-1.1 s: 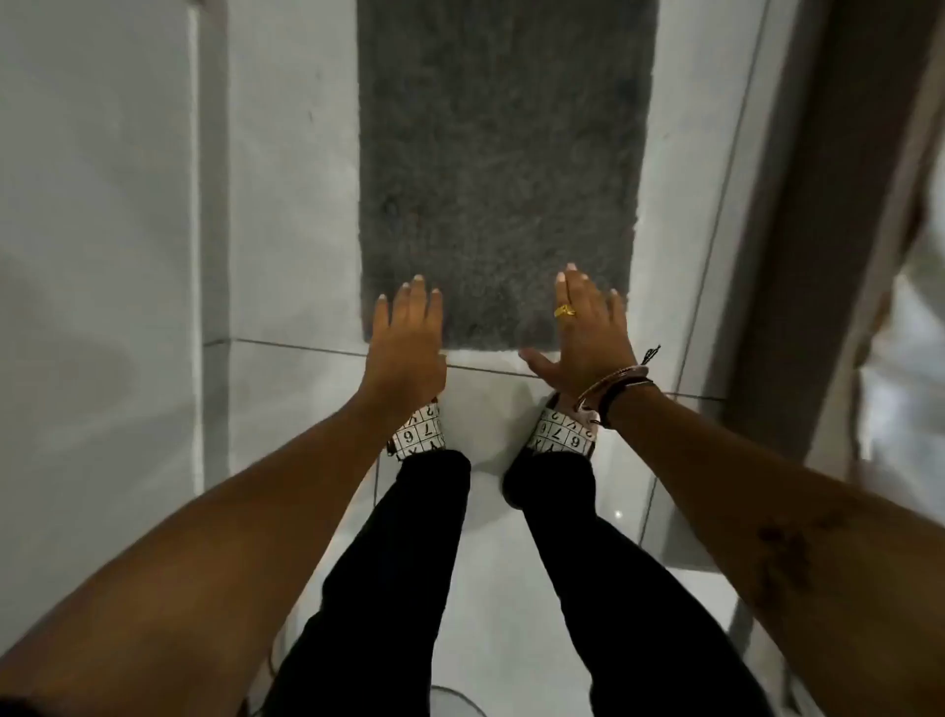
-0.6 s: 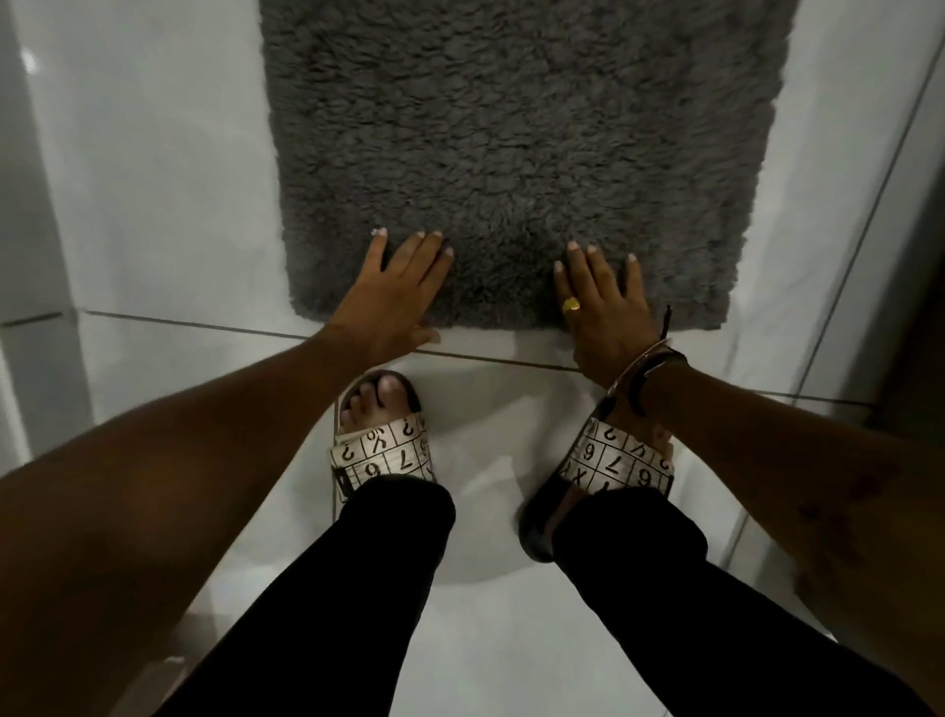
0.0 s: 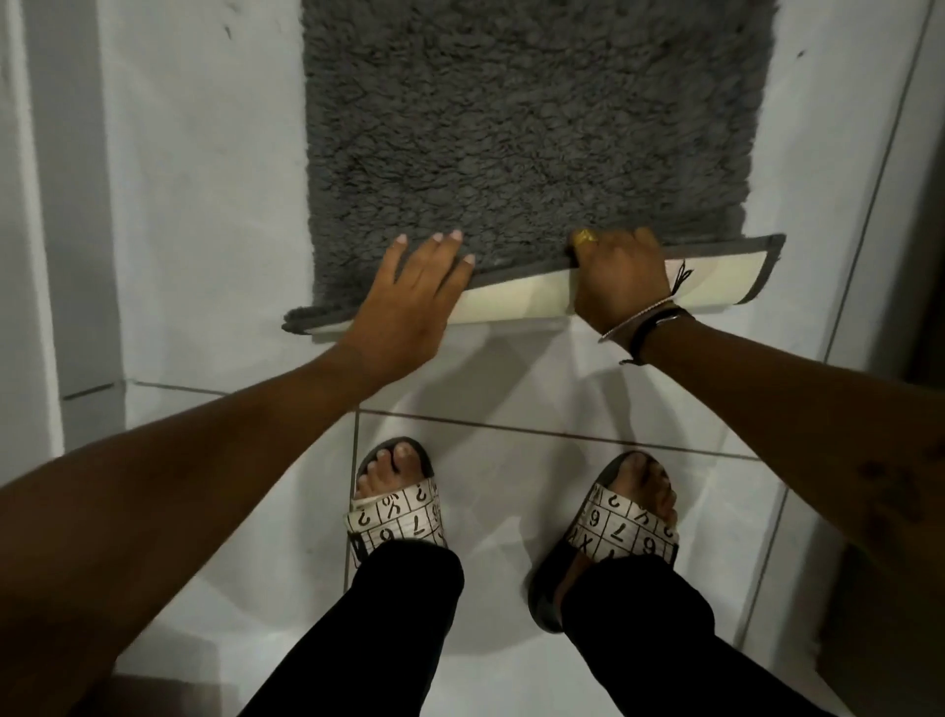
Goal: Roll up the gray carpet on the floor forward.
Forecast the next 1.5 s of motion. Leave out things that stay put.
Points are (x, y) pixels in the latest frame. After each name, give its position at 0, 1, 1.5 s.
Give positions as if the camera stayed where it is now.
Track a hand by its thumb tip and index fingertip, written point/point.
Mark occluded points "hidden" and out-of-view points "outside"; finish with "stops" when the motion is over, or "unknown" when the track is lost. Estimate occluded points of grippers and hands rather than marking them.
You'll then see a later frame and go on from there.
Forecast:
gray shaggy carpet with cream backing: (534, 170) (531, 6) outside
left hand: (452, 307)/(462, 253) (490, 112)/(439, 55) (501, 67)/(475, 16)
right hand: (598, 275)/(588, 247) (542, 103)/(578, 36) (537, 143)/(576, 65)

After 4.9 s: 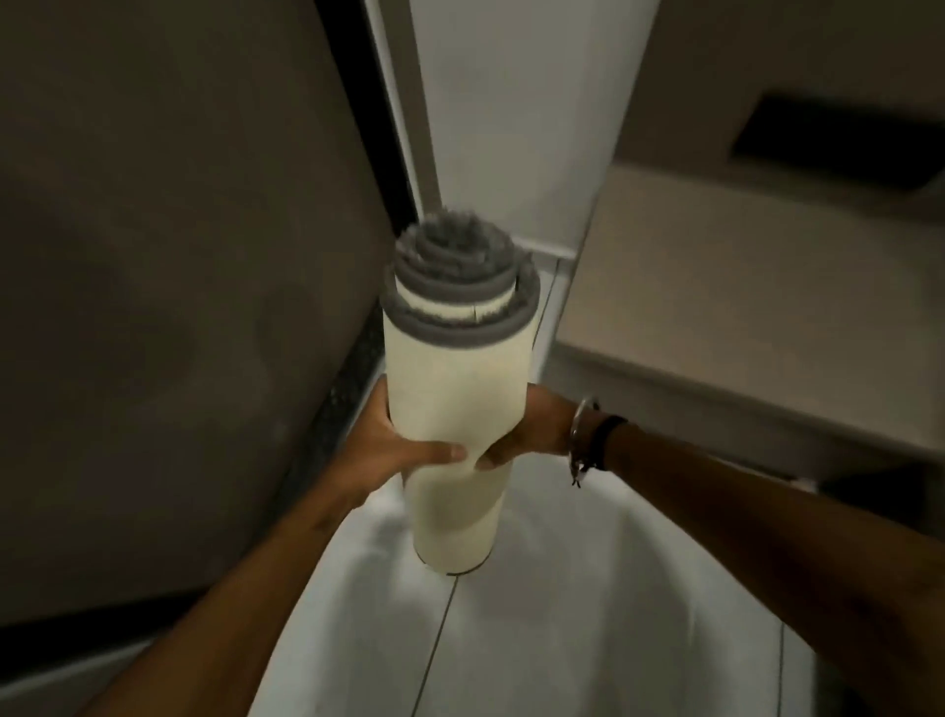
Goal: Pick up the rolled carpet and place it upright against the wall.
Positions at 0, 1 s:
gray shaggy carpet with cream backing: (458, 399) (451, 168)
left hand: (465, 456)/(420, 369) (457, 183)/(422, 162)
right hand: (485, 472)/(463, 409) (474, 180)/(480, 164)

